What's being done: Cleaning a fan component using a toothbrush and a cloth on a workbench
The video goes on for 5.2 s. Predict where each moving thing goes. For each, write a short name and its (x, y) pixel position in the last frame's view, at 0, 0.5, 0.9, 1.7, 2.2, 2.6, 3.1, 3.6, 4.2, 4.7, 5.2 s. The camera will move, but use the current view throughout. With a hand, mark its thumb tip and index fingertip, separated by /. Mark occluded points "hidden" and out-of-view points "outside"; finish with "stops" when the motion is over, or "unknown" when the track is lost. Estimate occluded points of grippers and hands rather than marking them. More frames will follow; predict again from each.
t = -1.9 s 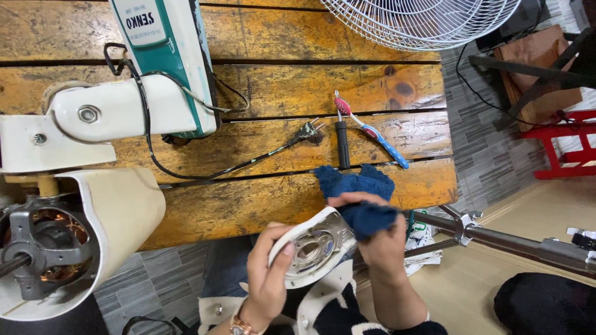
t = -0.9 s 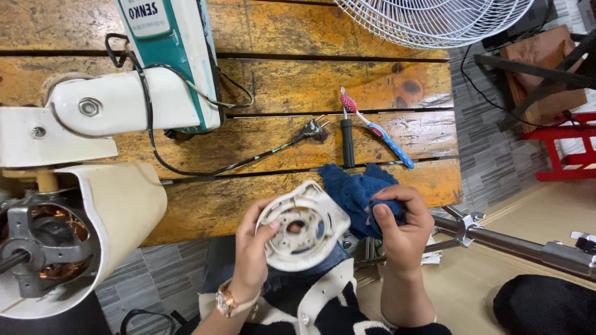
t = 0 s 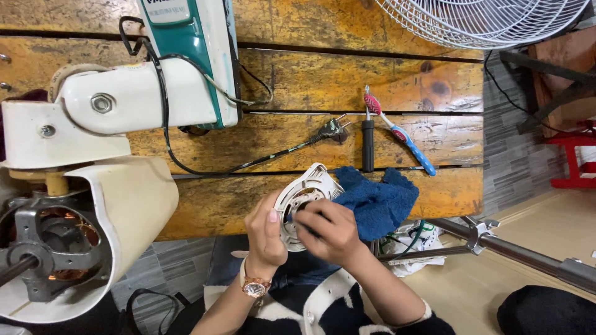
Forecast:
right hand: (294, 221)/(295, 219) (289, 221)/(295, 217) (291, 210)/(297, 207) (325, 200)/(338, 192) (291, 214)/(292, 213) (290, 215)/(290, 215) (295, 215)/(294, 214) (297, 224)/(290, 217) (289, 212)/(295, 208) (291, 213)/(295, 212) (293, 205)/(298, 209)

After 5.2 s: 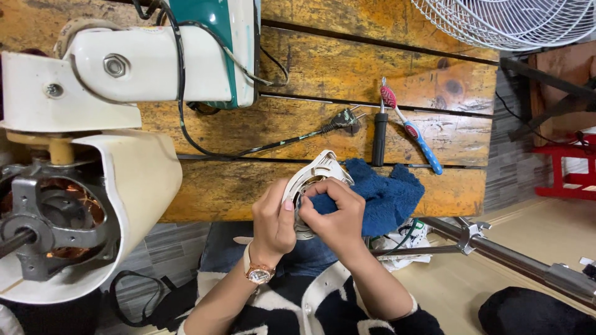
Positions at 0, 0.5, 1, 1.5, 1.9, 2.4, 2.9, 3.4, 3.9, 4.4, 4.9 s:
white round plastic motor cover: (310, 183) (311, 185) (312, 184) (311, 185) (310, 193) (310, 186) (310, 184) (313, 201) (302, 200) (282, 204) (276, 202)
left hand: (285, 200)/(300, 184) (286, 202)/(300, 186) (286, 201)/(300, 187) (288, 200)/(301, 186) (286, 202)/(301, 187) (286, 202)/(300, 187) (284, 202)/(298, 188) (286, 203)/(299, 189) (257, 193)/(279, 179) (219, 192)/(269, 168) (218, 223)/(254, 183)
right hand: (304, 195)/(308, 199) (303, 199)/(309, 201) (300, 197)/(308, 200) (302, 196)/(308, 200) (317, 189)/(321, 191) (303, 194)/(307, 197) (299, 194)/(302, 197) (351, 201)/(352, 201) (465, 194)/(453, 184) (447, 187)/(438, 181) (433, 199)/(424, 175)

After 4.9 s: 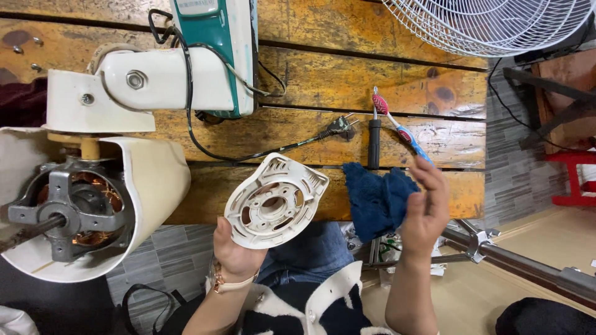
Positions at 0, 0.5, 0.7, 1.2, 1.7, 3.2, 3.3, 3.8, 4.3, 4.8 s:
white round plastic motor cover: (275, 202) (283, 187) (287, 180) stops
blue cloth: (378, 198) (378, 198) (378, 198) (378, 198) (386, 194) (350, 210) (350, 219) (351, 233) (358, 243) (343, 30)
pink and blue toothbrush: (402, 133) (405, 134) (440, 134) (495, 236) (447, 201) (366, 254) (365, 264) (357, 266) (358, 289) (433, 216)
left hand: (219, 219)/(253, 183) (244, 186)/(269, 163) (250, 182)/(273, 166) (314, 222)/(297, 203) (376, 218)/(373, 198) (356, 234)/(358, 217) (358, 238)/(360, 220) (358, 244)/(367, 237) (360, 244)/(359, 262) (369, 77)/(346, 104)
right hand: (418, 192)/(412, 171) (422, 153)/(427, 151) (448, 166)/(441, 162) (546, 245)/(542, 242) (479, 195)/(474, 202) (374, 290)/(373, 288) (369, 285)/(371, 262) (354, 281)/(346, 295) (363, 290)/(369, 310) (434, 234)/(433, 244)

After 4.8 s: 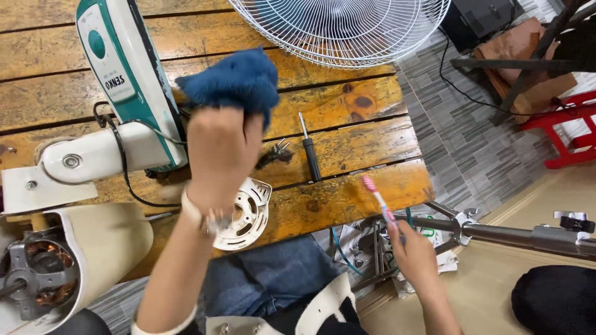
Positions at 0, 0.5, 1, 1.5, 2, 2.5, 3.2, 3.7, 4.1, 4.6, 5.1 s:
blue cloth: (233, 84) (231, 104) stops
pink and blue toothbrush: (386, 211) (375, 216) (375, 217) (362, 210) (361, 209) (376, 213) (347, 208) (340, 211) (331, 209) (322, 195) (326, 201)
black-handled screwdriver: (309, 148) (301, 136) (305, 127) (231, 68) (239, 77) stops
white and teal fan body with motor: (91, 159) (91, 159) (91, 159) (91, 159) (91, 159) (91, 159) (44, 157) outside outside (6, 149) (38, 146)
black power plug with cord: (277, 152) (277, 152) (277, 152) (277, 152) (272, 151) (251, 110) (138, 92) (43, 77) (34, 55) hidden hidden
left hand: (254, 115)/(244, 139) (304, 172)/(323, 161) (305, 126)/(308, 125) (247, 79)/(248, 80) (267, 162)/(258, 154) (245, 124)/(231, 130) (53, 76)/(35, 78) (49, 110)/(31, 84) (95, 164)/(12, 63) unknown
right hand: (391, 228)/(396, 238) (378, 231)/(383, 240) (375, 230)/(380, 241) (363, 225)/(368, 236) (363, 225)/(362, 233) (380, 227)/(379, 221) (356, 223)/(358, 215) (351, 226)/(353, 220) (341, 222)/(342, 212) (330, 207)/(335, 206) (340, 216)/(341, 207)

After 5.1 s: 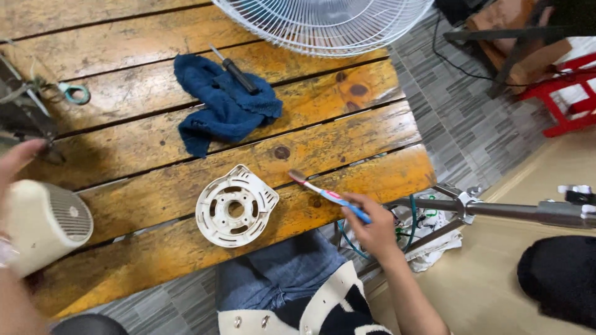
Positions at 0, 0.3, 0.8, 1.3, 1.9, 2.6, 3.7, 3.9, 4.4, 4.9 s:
white round plastic motor cover: (236, 207) (236, 207) (267, 209) (266, 207) (267, 205) (270, 206) (293, 233) (292, 235) (219, 256) (255, 292)
pink and blue toothbrush: (330, 195) (359, 200) (345, 203) (311, 204) (319, 177) (344, 148) (273, 194) (280, 189) (281, 263) (310, 287)
white and teal fan body with motor: (23, 172) outside stops
left hand: (95, 162)/(33, 105) (242, 229)/(196, 182) (253, 202)/(249, 193) (257, 198)/(251, 189) (254, 197)/(250, 190) (254, 199)/(249, 194) (295, 258)/(272, 232) (278, 259)/(266, 236) (181, 253)/(215, 205) (240, 271)/(256, 238)
right hand: (345, 209)/(345, 200) (369, 209)/(359, 205) (354, 166)/(370, 179) (329, 156)/(340, 162) (329, 151)/(337, 153) (368, 120)/(375, 131) (314, 251)/(294, 237) (312, 253)/(294, 250) (294, 257)/(293, 245) (324, 253)/(337, 270)

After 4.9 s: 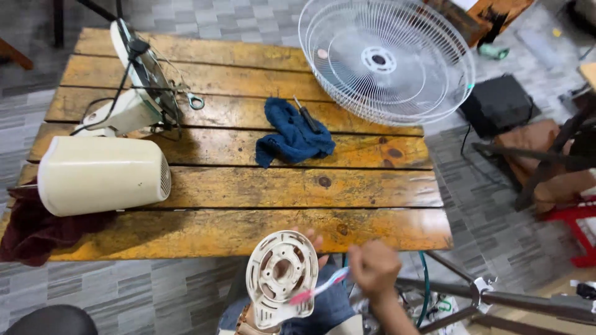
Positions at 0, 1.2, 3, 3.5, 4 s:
white round plastic motor cover: (281, 275) (299, 280) hidden (282, 232) (280, 244)
pink and blue toothbrush: (330, 281) (335, 293) (315, 239) (335, 216) (334, 222)
left hand: (276, 250)/(294, 230) (309, 255)/(323, 237) unknown
right hand: (349, 253)/(356, 274) (368, 254)/(367, 275) (339, 213)/(343, 224) (353, 192)/(360, 208) (357, 191)/(360, 208)

